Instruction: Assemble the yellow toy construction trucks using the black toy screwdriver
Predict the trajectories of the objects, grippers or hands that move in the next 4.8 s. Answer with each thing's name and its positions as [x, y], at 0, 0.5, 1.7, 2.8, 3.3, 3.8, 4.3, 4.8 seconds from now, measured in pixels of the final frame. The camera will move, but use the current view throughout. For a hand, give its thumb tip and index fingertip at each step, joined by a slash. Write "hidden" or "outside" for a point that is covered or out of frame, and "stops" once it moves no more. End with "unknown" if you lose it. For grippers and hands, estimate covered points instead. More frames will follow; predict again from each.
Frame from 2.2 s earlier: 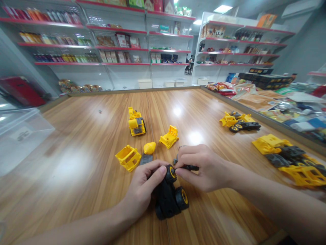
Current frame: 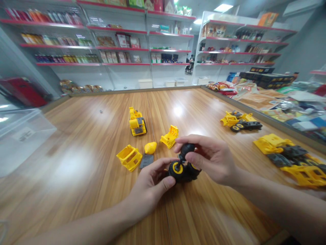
black toy truck chassis with wheels: [182, 172] [181, 171] [182, 174] [176, 181] [175, 185] [174, 180] [156, 170] [175, 190]
black toy screwdriver: [186, 153] [184, 155] [185, 161] [201, 135] [187, 160] [188, 158] [198, 142] [194, 150]
left hand: [177, 178]/[180, 162] [179, 181]/[180, 166] [180, 183]/[180, 167] [168, 167]/[174, 159] [167, 159]/[171, 155] [165, 167]/[172, 156] [158, 158]/[165, 157] [180, 189]/[183, 175]
right hand: [188, 156]/[177, 141] [187, 157]/[177, 146] [184, 169]/[180, 159] [203, 126]/[194, 124] [176, 170]/[172, 165] [178, 162]/[175, 161] [189, 144]/[190, 142] [186, 155]/[190, 150]

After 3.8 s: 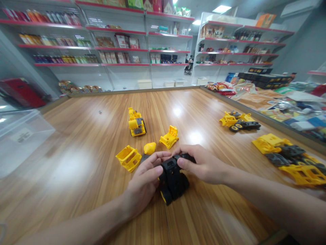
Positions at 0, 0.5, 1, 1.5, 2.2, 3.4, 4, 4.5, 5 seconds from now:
black toy truck chassis with wheels: [173, 180] [156, 170] [175, 191] [174, 184] [179, 204] [182, 185] [178, 183] stops
black toy screwdriver: [187, 158] [197, 142] [193, 150] [194, 143] [191, 145] [189, 139] [195, 141] [194, 147] [195, 148]
yellow toy truck cab: [128, 158] [128, 158] [128, 158] [128, 158] [128, 158] [128, 158] [128, 158] [140, 156] [152, 155]
yellow toy truck bed bracket: [169, 137] [169, 137] [169, 137] [169, 137] [169, 137] [176, 140] [178, 137] stops
gray molded plastic insert: [187, 152] [187, 152] [187, 150] [180, 148] [181, 149] [189, 152] stops
flat gray plastic plate: [144, 158] [144, 158] [144, 158] [144, 158] [144, 158] [144, 158] [144, 158] [144, 158] [151, 164]
left hand: [164, 167]/[171, 156] [158, 158]/[164, 157] [179, 189]/[182, 175] [177, 177]/[175, 161] [178, 203]/[189, 183] [179, 194]/[181, 172] [174, 187]/[174, 173] unknown
right hand: [177, 163]/[174, 161] [188, 145]/[189, 142] [185, 155]/[189, 150] [183, 145]/[181, 144] [185, 144]/[179, 142] [184, 139]/[180, 136] [188, 142]/[186, 143] [191, 158]/[187, 149] [190, 158]/[189, 150]

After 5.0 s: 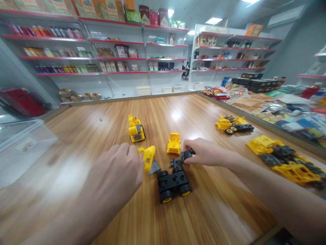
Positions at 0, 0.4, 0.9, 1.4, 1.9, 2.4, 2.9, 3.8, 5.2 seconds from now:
black toy screwdriver: [192, 151] [189, 153] [186, 156] [189, 153] [190, 155] [189, 152] [190, 153] [188, 155] [186, 156]
yellow toy truck cab: [151, 159] [159, 158] [165, 158] [161, 153] [156, 153] [160, 160] [160, 160] [162, 163] [151, 151]
gray molded plastic insert: [185, 156] [175, 156] [175, 156] [171, 152] [168, 149] [169, 156] [171, 157] [170, 161] [152, 153]
right hand: [187, 161]/[186, 153] [176, 160]/[175, 154] [173, 161]/[174, 153] [174, 155]/[171, 152] [179, 156]/[176, 151] [173, 154]/[175, 158] [175, 155]/[175, 158] [175, 156]/[174, 158] [180, 159]/[175, 156]

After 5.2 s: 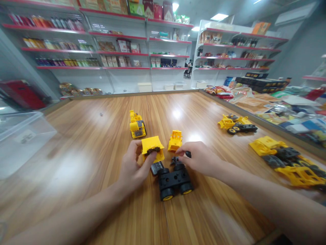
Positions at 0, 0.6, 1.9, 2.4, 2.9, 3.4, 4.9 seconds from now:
black toy screwdriver: [187, 154] [186, 157] [187, 159] [189, 158] [191, 154] [196, 142] [188, 160]
yellow toy truck cab: [152, 148] [151, 146] [156, 160] [157, 160] [156, 162] [156, 160] [161, 170]
small gray grille piece: [177, 161] [178, 159] [169, 161] [170, 161] [171, 156] hidden [171, 167]
left hand: [155, 154]/[151, 144] [154, 152]/[146, 143] [159, 167]/[153, 150] [158, 167]/[152, 156] [158, 169]/[150, 157] [157, 167]/[157, 147] [159, 177]/[166, 161]
right hand: [181, 156]/[177, 154] [178, 165]/[176, 158] [172, 165]/[166, 156] [173, 167]/[167, 156] [175, 160]/[169, 152] [187, 143]/[184, 145] [172, 170]/[170, 164]

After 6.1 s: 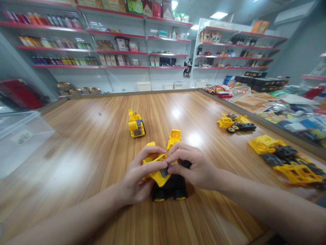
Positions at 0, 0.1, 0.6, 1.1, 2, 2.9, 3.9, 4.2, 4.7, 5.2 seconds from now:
black toy screwdriver: [185, 163] [187, 161] [182, 160] hidden hidden [186, 157] [185, 151] [186, 151] [186, 152] [182, 158]
yellow toy truck cab: [158, 171] [158, 170] [156, 163] stops
small gray grille piece: [165, 171] [164, 170] [160, 161] [161, 161] [164, 162] stops
left hand: [156, 174]/[166, 167] [155, 172]/[168, 166] [153, 168]/[161, 159] [152, 168]/[161, 159] [153, 166]/[165, 158] stops
right hand: [169, 170]/[165, 165] [171, 164]/[166, 159] [175, 163]/[170, 161] [173, 164]/[171, 162] [173, 163]/[165, 158] [176, 164]/[168, 154] [177, 156]/[181, 150] [178, 156]/[181, 151] [175, 157]/[179, 156] [174, 162]/[170, 158]

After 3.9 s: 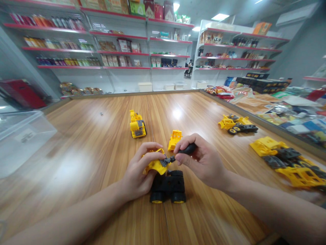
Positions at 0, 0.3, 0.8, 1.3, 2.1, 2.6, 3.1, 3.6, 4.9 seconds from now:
black toy screwdriver: [186, 152] [187, 152] [187, 153] [183, 159] [182, 162] [183, 164] stops
small gray grille piece: [165, 162] [164, 163] [164, 163] [165, 162] [166, 165] [167, 165] [168, 167] stops
left hand: [155, 166]/[165, 158] [154, 166]/[166, 159] [154, 167]/[165, 159] [154, 166]/[165, 159] [154, 168]/[166, 161] [155, 169]/[165, 164] [154, 171]/[167, 165] stops
right hand: [178, 157]/[182, 151] [179, 157]/[183, 152] [176, 158]/[180, 157] [175, 163]/[171, 159] [175, 166]/[173, 164] [175, 168]/[175, 168] [177, 168]/[177, 170] [176, 170]/[176, 170] [176, 172]/[174, 169]

